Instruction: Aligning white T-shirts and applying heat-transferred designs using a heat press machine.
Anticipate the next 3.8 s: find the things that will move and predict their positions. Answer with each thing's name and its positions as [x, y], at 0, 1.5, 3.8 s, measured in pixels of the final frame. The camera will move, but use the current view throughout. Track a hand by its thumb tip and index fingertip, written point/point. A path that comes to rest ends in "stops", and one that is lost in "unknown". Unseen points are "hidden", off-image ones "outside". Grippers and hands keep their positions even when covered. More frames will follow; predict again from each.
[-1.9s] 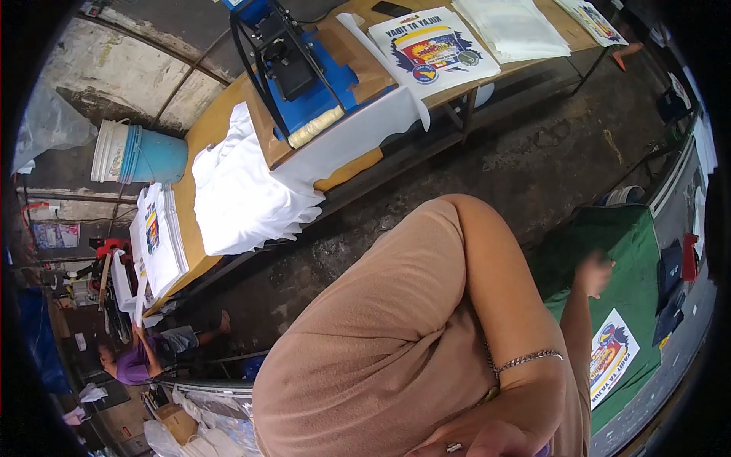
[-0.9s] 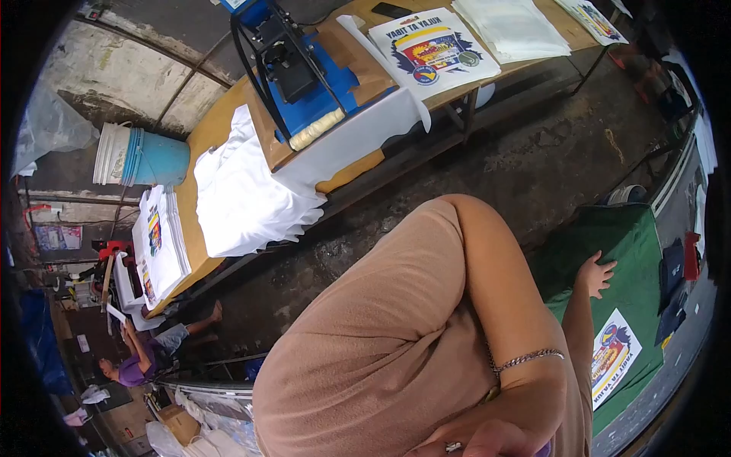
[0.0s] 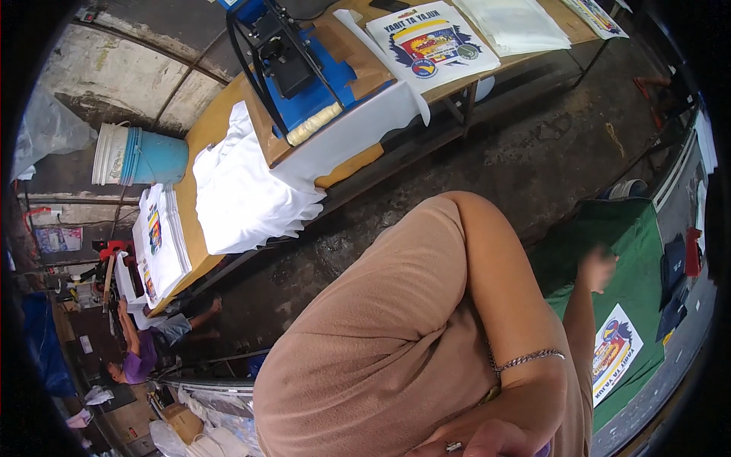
right hand: [602, 246]/[618, 257] [602, 247]/[618, 258] [429, 139]/[425, 116]

